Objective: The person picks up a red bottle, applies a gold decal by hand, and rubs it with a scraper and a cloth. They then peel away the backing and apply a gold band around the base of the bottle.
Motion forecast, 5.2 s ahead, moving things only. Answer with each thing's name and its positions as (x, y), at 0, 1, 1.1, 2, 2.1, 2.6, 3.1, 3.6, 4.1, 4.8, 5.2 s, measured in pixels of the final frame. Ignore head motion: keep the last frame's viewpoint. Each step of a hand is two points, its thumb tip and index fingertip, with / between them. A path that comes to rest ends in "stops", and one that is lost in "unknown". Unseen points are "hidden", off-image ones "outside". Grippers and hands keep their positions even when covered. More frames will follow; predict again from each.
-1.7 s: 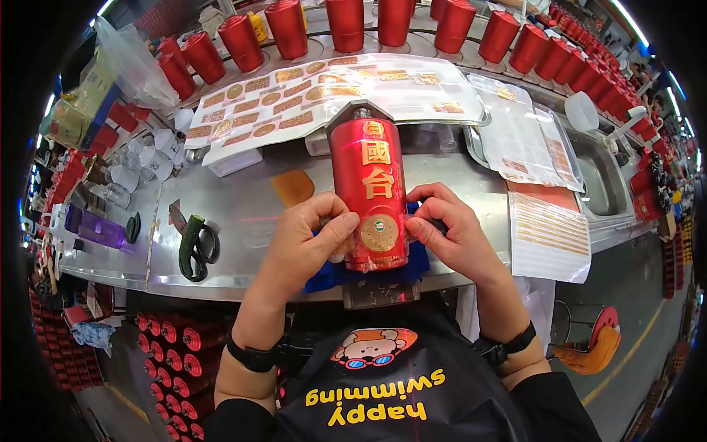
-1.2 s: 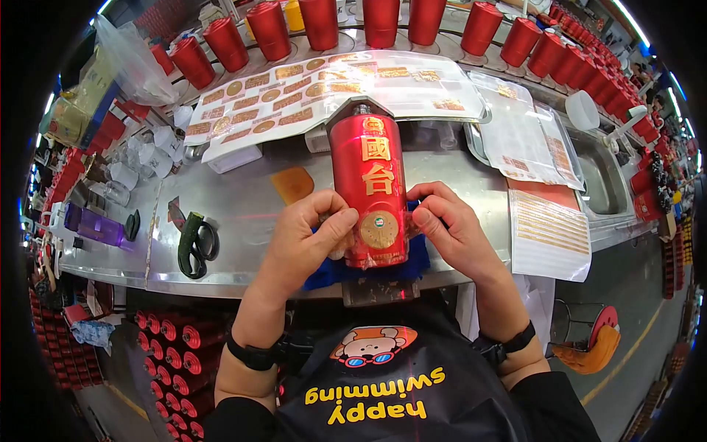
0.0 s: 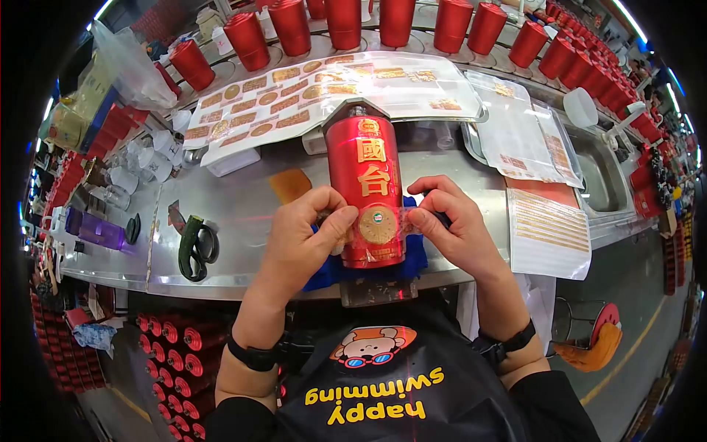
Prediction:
left hand: (352, 210)/(346, 220) (352, 209)/(340, 217) (352, 210)/(340, 217) (373, 223)/(331, 178) (374, 224)/(331, 177) (373, 274)/(332, 186) (365, 264)/(340, 191) (362, 265)/(342, 193) (364, 266)/(339, 196) (360, 269)/(332, 213) (350, 245)/(330, 211)
right hand: (412, 216)/(419, 218) (416, 208)/(418, 213) (413, 210)/(417, 213) (397, 222)/(413, 221) (396, 222)/(412, 220) (390, 229)/(411, 222) stops

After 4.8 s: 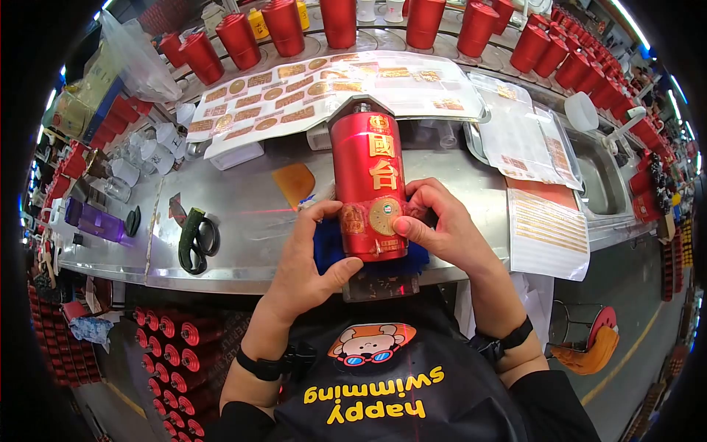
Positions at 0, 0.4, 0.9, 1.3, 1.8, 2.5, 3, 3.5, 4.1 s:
left hand: (363, 262)/(337, 206) (354, 237)/(334, 204) (334, 218)/(331, 202) (324, 214)/(323, 207) (325, 215)/(325, 207) (324, 215)/(324, 205) (315, 215)/(315, 204) (320, 214)/(319, 209) (318, 219)/(315, 209)

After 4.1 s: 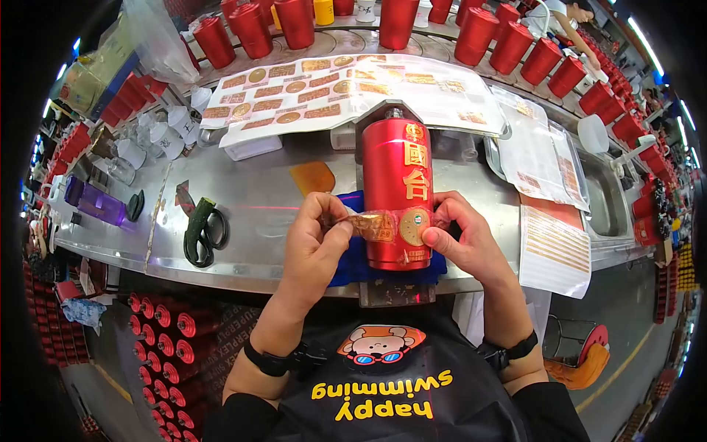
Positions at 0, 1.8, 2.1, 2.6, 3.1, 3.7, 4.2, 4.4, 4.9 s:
dark green scraper: (452, 230) hidden (452, 231) (453, 231) (453, 230) (457, 227) (446, 213) (444, 209) hidden
left hand: (347, 224)/(344, 213) (346, 226)/(348, 216) (345, 228)/(347, 216) (349, 217)/(347, 218) (345, 217)/(339, 215) (340, 211)/(341, 205) (354, 215)/(350, 190) (355, 219)/(353, 194) (363, 222)/(359, 200)

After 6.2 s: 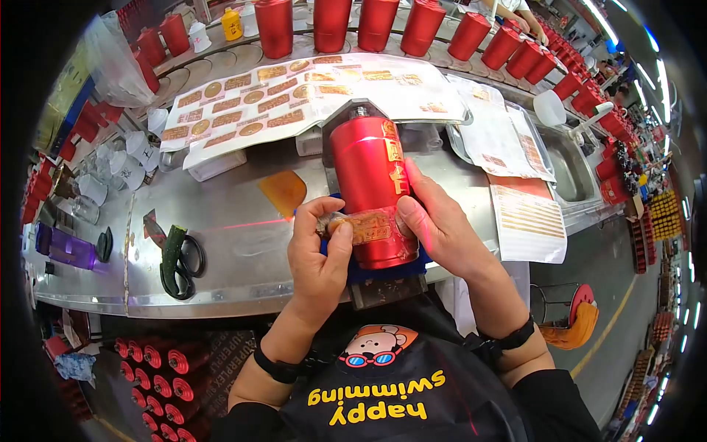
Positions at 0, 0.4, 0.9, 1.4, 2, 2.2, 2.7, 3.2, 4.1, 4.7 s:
dark green scraper: (416, 206) (417, 204) (416, 208) (415, 207) (416, 206) (417, 207) (424, 200) (456, 225) (454, 225) (461, 213)
left hand: (345, 225)/(338, 205) (347, 224)/(338, 205) (347, 224)/(339, 205) (348, 225)/(337, 204) (374, 259)/(354, 211) (383, 266)/(352, 218) (388, 265)/(342, 206) (397, 269)/(346, 203) (369, 228)/(345, 183) (392, 219)/(349, 168)
right hand: (398, 202)/(404, 164) (385, 210)/(407, 161) (382, 215)/(405, 161) (383, 213)/(403, 159) (385, 211)/(405, 159) (386, 209)/(403, 160) (417, 201)/(413, 164) (429, 228)/(427, 207) (426, 228)/(430, 223) (438, 211)/(439, 213)

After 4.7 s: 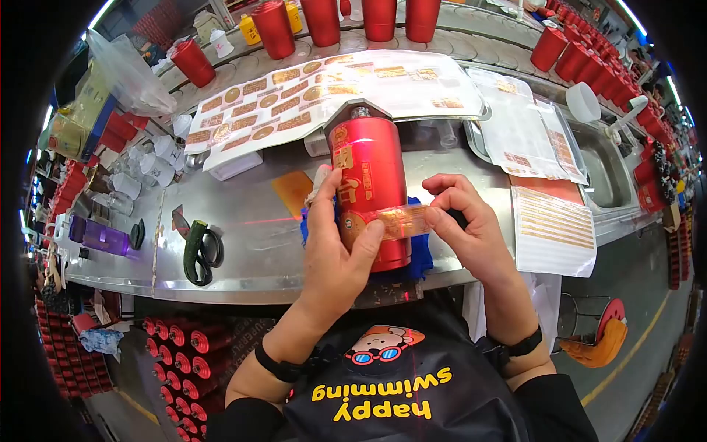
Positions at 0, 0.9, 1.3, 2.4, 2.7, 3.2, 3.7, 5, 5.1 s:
dark green scraper: (455, 219) (452, 222) (448, 222) (446, 225) (443, 225) (442, 223) (422, 222) (395, 212) (387, 214)
left hand: (375, 223)/(334, 172) (388, 220)/(336, 161) (385, 219)/(337, 158) (389, 264)/(379, 208) (382, 264)/(398, 224) (384, 263)/(385, 208) (385, 266)/(353, 204) (385, 265)/(337, 198) (386, 266)/(339, 200)
right hand: (428, 216)/(432, 219) (426, 218)/(429, 220) (423, 218)/(426, 221) (417, 221)/(421, 220) (415, 221)/(419, 220) (418, 220)/(419, 214) (420, 212)/(422, 192) (399, 196)/(408, 184) (388, 203)/(398, 191)

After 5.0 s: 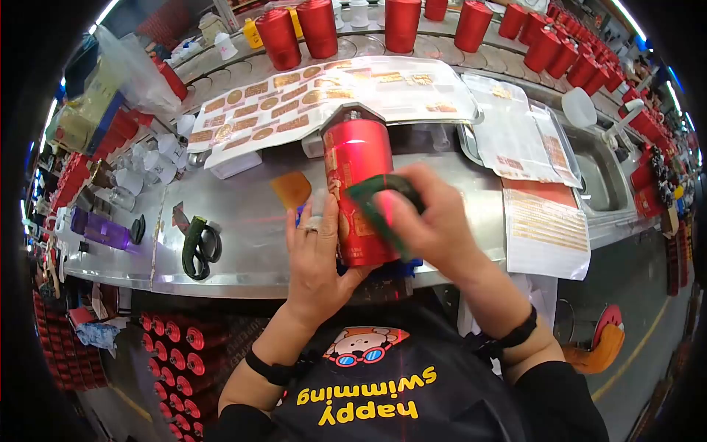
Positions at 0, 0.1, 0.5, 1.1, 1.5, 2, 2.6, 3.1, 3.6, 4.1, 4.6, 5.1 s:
dark green scraper: (383, 208) (376, 209) (423, 213) (430, 209) (390, 253) (370, 291) (420, 240) (423, 240) (424, 243) (428, 251) (421, 262) (417, 262)
left hand: (375, 260)/(329, 194) (376, 261)/(331, 197) (377, 262)/(325, 198) (379, 258)/(413, 221) (363, 256)/(326, 197) (363, 264)/(306, 198) (351, 252)/(314, 191) (350, 242)/(321, 186) (347, 243)/(323, 184) (364, 262)/(329, 192) (362, 259)/(325, 199) (375, 248)/(337, 183)
right hand: (387, 193)/(396, 181) (376, 199)/(386, 189) (421, 200)/(416, 205) (438, 198)/(432, 199) (394, 246)/(381, 227) (386, 273)/(376, 252) (423, 229)/(421, 222) (427, 231)/(425, 222) (427, 232)/(427, 224) (430, 241)/(429, 235) (424, 253)/(423, 245) (418, 250)/(413, 245)

